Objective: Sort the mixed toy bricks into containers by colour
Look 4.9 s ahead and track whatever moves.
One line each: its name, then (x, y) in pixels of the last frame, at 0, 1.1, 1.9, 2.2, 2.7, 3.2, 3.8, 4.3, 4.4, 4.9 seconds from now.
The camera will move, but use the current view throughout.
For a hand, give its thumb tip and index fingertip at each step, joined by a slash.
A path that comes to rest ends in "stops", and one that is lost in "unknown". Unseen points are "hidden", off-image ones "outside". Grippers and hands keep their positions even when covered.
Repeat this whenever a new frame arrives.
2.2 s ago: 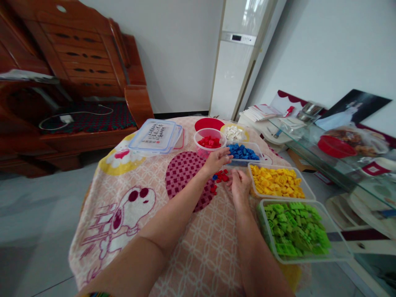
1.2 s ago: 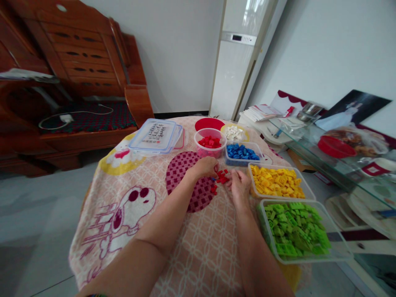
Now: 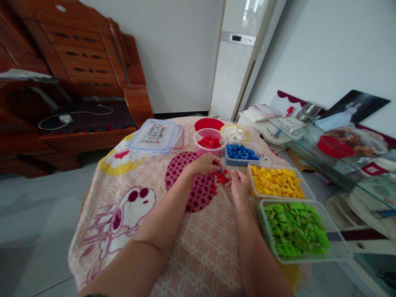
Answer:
small white toy brick: hidden (237, 166) (233, 140) hidden hidden hidden hidden hidden hidden hidden
left hand: (216, 169)/(222, 170) (227, 161)/(233, 157) (220, 161)/(229, 159) (221, 161)/(230, 159) (220, 161)/(227, 159) (226, 172)/(230, 174) (217, 173)/(221, 176) (217, 168)/(222, 169) (221, 172)/(225, 173) (213, 149)/(218, 148)
right hand: (232, 170)/(227, 176) (237, 168)/(234, 164) (232, 149)/(230, 141) (239, 150)/(238, 143) (234, 151)/(230, 153) stops

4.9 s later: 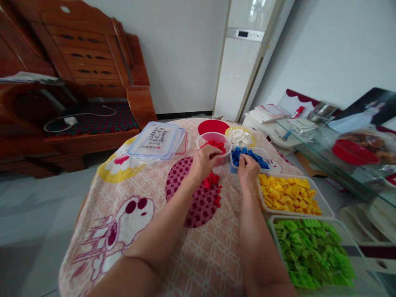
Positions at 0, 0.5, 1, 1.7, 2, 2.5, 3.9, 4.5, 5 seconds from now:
left hand: (217, 156)/(223, 154) (210, 155)/(215, 151) (212, 152)/(208, 159) (195, 148)/(195, 152) (207, 173)/(208, 175) (209, 180)/(214, 184) (214, 168)/(217, 170) (214, 176)/(218, 177) (222, 160)/(227, 160)

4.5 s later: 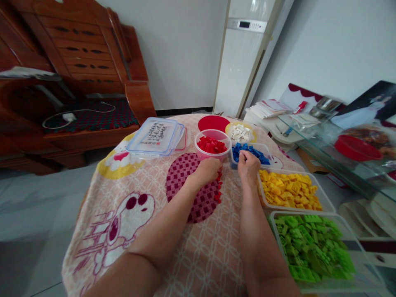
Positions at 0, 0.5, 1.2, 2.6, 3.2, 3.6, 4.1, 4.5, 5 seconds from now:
left hand: (215, 172)/(218, 174) (222, 156)/(228, 156) (223, 164)/(227, 164) (219, 153)/(224, 151) (217, 153)/(220, 153) (219, 171)/(220, 172) (210, 172)/(215, 172) (212, 171)/(214, 173) (221, 165)/(227, 166)

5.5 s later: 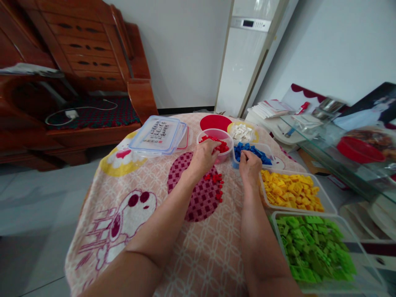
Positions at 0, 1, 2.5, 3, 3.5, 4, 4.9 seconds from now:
left hand: (216, 151)/(222, 146) (217, 178)/(220, 178) (220, 152)/(223, 151) (219, 179)/(221, 176) (216, 179)/(220, 180) (219, 173)/(223, 175) (219, 152)/(224, 150)

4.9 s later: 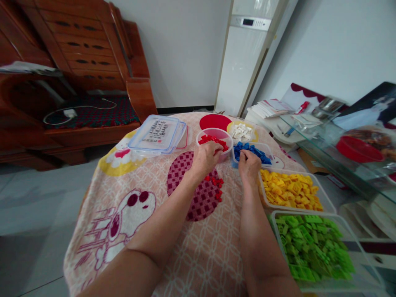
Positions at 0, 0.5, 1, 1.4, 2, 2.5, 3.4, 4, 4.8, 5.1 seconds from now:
small red toy brick: hidden hidden hidden hidden hidden hidden hidden hidden (230, 166) (225, 147)
left hand: (219, 151)/(223, 150) (223, 156)/(225, 157) (220, 178)/(223, 182) (219, 178)/(221, 181) (225, 162)/(230, 164) (218, 151)/(222, 150) (224, 171)/(228, 170) (224, 186)/(227, 186) (227, 168)/(231, 171) (223, 152)/(228, 154)

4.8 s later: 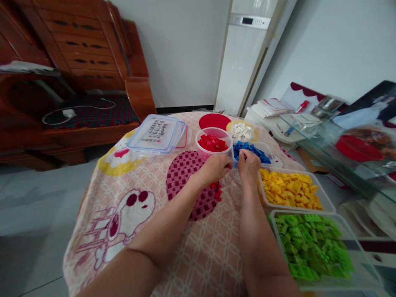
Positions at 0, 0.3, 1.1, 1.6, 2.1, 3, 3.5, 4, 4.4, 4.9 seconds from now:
small red toy brick: (230, 166) (224, 146) hidden hidden hidden hidden hidden hidden hidden hidden
left hand: (226, 167)/(231, 170) (222, 152)/(227, 153) (221, 155)/(224, 157) (216, 181)/(219, 177) (218, 184)/(222, 182) (221, 172)/(225, 177) (228, 154)/(231, 157) (214, 149)/(219, 150) (224, 156)/(227, 158) (226, 185)/(227, 187)

